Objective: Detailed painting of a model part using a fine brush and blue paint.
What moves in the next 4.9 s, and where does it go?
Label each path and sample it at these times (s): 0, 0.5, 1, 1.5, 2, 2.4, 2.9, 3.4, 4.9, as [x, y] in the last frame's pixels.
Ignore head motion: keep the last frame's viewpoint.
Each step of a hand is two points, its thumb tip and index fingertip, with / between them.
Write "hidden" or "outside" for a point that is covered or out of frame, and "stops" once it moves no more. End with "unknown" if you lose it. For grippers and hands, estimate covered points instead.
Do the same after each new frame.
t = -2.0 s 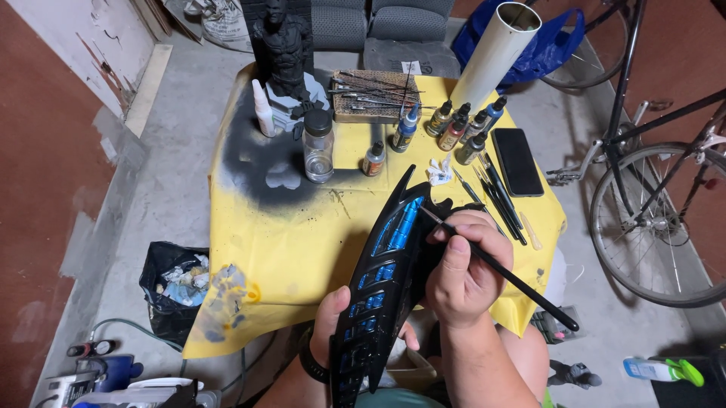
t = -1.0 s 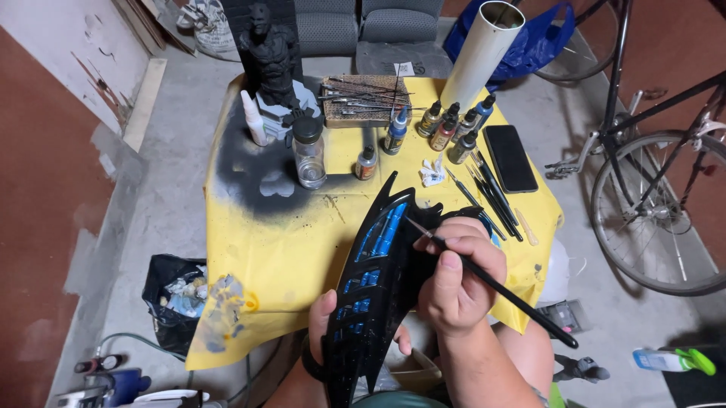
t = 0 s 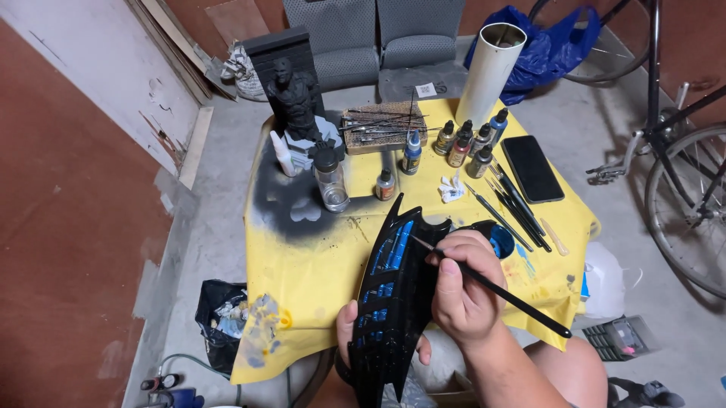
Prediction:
black and blue wing-shaped model part: [388, 312] [391, 313] [386, 306] [369, 293] [365, 290] [366, 286] [371, 284] [377, 299] [399, 367]
fine black paintbrush: [491, 286] [483, 286] [529, 288] [546, 248] [521, 242] [574, 273] [508, 369] [503, 394] outside
left hand: [351, 299]/[410, 285] [355, 300]/[411, 284] [346, 297]/[408, 277] [331, 295]/[388, 267] [330, 291]/[384, 262] [332, 289]/[377, 257] [336, 290]/[381, 249] [342, 291]/[397, 264] [359, 324]/[411, 318]
right hand: [447, 260]/[444, 254] [440, 261]/[439, 256] [492, 272]/[499, 270] [527, 245]/[523, 243] [504, 241]/[503, 238] [541, 260]/[541, 260] [474, 362]/[464, 340] [457, 377]/[452, 361] outside

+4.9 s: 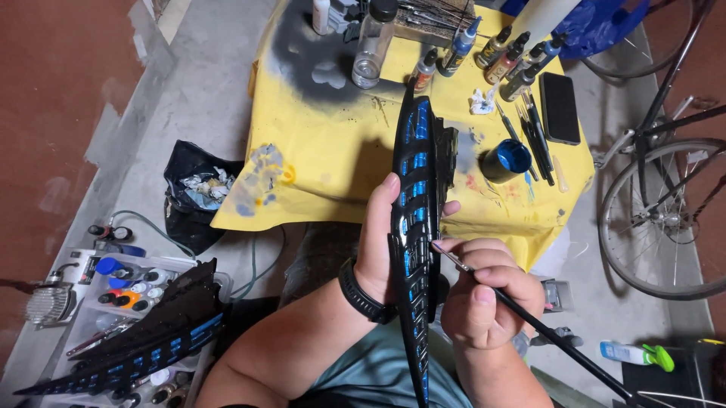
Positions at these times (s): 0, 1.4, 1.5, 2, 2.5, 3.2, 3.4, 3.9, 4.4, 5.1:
fine black paintbrush: [535, 323] [519, 308] [518, 309] [517, 310] [515, 310] [515, 308] [515, 308] [522, 307] [516, 308] [513, 308]
right hand: [486, 288]/[485, 277] [458, 272]/[453, 264] [458, 272]/[454, 264] [456, 274]/[454, 264] [458, 272]/[453, 265] [458, 270]/[453, 263] [459, 271]/[454, 261] [465, 272]/[461, 268] [456, 272]/[451, 265] [454, 271]/[451, 262]

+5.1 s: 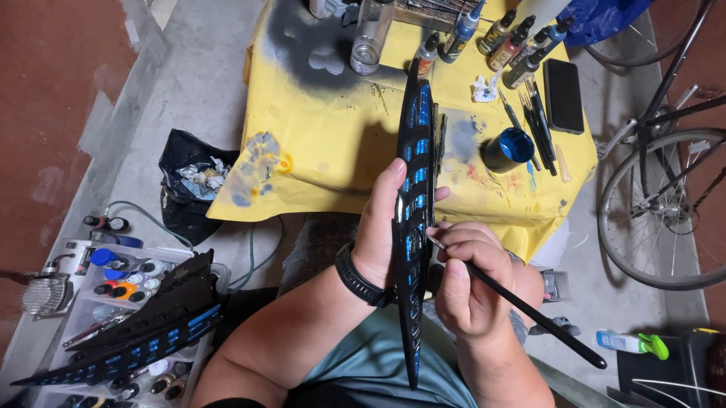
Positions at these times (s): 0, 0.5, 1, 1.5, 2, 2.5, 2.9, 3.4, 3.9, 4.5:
fine black paintbrush: [515, 300] [517, 303] [519, 306] [524, 308] [523, 297] [529, 292] [530, 288] [533, 286] [525, 287] [532, 282]
right hand: [455, 262]/[451, 254] [456, 265]/[452, 259] [458, 267]/[452, 263] [460, 273]/[454, 266] [463, 261]/[452, 261] [466, 259]/[455, 262] [469, 259]/[461, 256] [471, 258]/[466, 255] [468, 256]/[462, 249] [475, 256]/[466, 252]

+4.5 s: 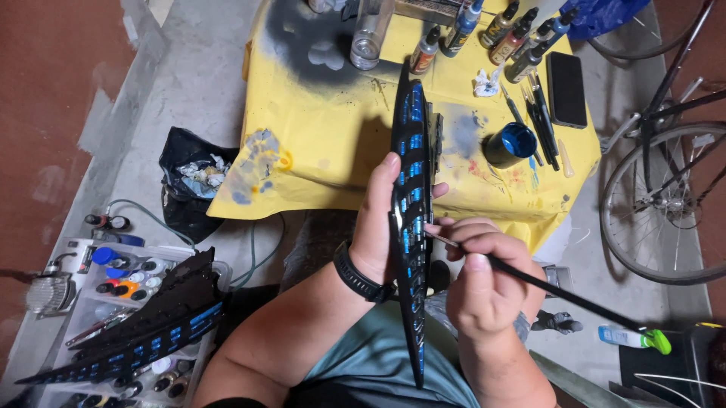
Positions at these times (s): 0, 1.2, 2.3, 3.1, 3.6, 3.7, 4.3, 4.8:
black and blue wing-shaped model part: [411, 212] [413, 131] [427, 208] [367, 172] [396, 197] [398, 197] [418, 211] [421, 215]
fine black paintbrush: [534, 281] [545, 144] [553, 223] [538, 293] [533, 284] [540, 286] [530, 227] [526, 237]
left hand: [391, 159]/[433, 166] [381, 105]/[432, 100] [414, 157]/[467, 188] [318, 163]/[396, 124] [374, 146]/[423, 152] [379, 145]/[422, 148] [409, 158]/[438, 179] [422, 168]/[446, 170]
right hand: [476, 255]/[467, 250] [525, 139]/[527, 133] [534, 228]/[519, 224] [507, 291]/[503, 271] [482, 273]/[476, 262] [487, 273]/[481, 264] [496, 234]/[482, 232] [483, 244]/[471, 241]

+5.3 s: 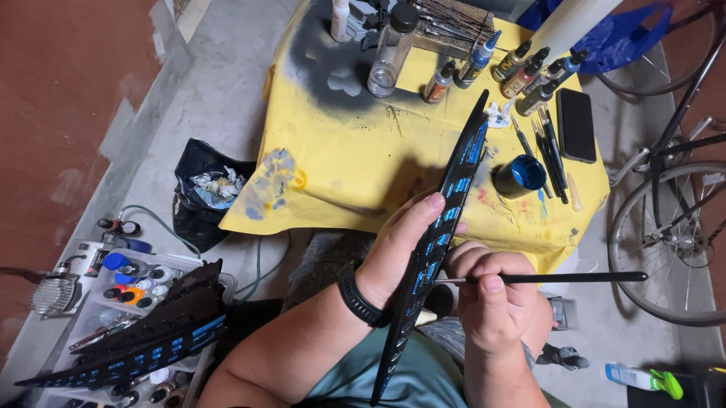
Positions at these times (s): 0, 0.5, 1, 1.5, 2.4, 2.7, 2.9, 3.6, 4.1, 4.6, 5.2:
left hand: [436, 199]/[461, 206] [437, 201]/[460, 203] [438, 200]/[460, 207] [438, 199]/[460, 204] [437, 199]/[460, 204] [438, 200]/[462, 203] [438, 200]/[461, 202] [438, 200]/[460, 205] [439, 201]/[460, 205] [443, 202]/[454, 196] [442, 201]/[451, 194]

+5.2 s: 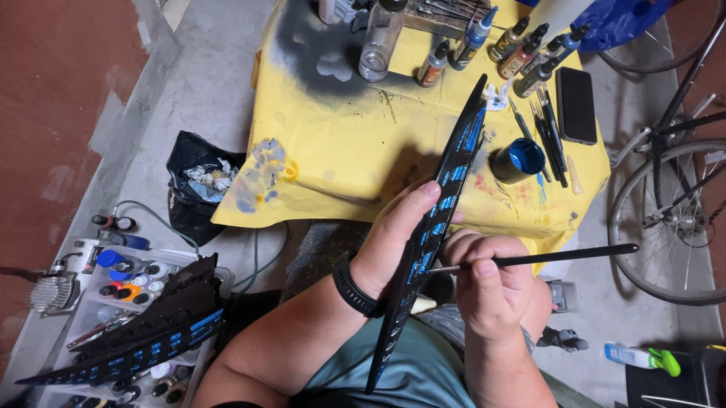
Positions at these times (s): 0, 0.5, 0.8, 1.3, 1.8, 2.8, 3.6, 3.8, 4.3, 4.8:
black and blue wing-shaped model part: [430, 232] [430, 233] [430, 232] [430, 233] [430, 233] [431, 233] [431, 231] [430, 230] [391, 182] [392, 164]
fine black paintbrush: [532, 260] [531, 259] [533, 260] [533, 259] [534, 260] [534, 259] [535, 254] [541, 253] [611, 181] [560, 158]
left hand: [436, 188]/[446, 181] [436, 189]/[449, 182] [436, 190]/[449, 182] [436, 190]/[449, 184] [437, 189]/[448, 183] [436, 188]/[449, 182] [437, 188]/[450, 183] [434, 183]/[449, 181] [359, 149]/[422, 140] [357, 130]/[422, 130]
right hand: [479, 259]/[469, 261] [479, 259]/[470, 263] [479, 259]/[470, 262] [484, 259]/[473, 261] [480, 260]/[471, 263] [483, 258]/[473, 260] [489, 249]/[477, 253] [498, 245]/[484, 247] [581, 171]/[577, 168] [543, 154]/[543, 151]

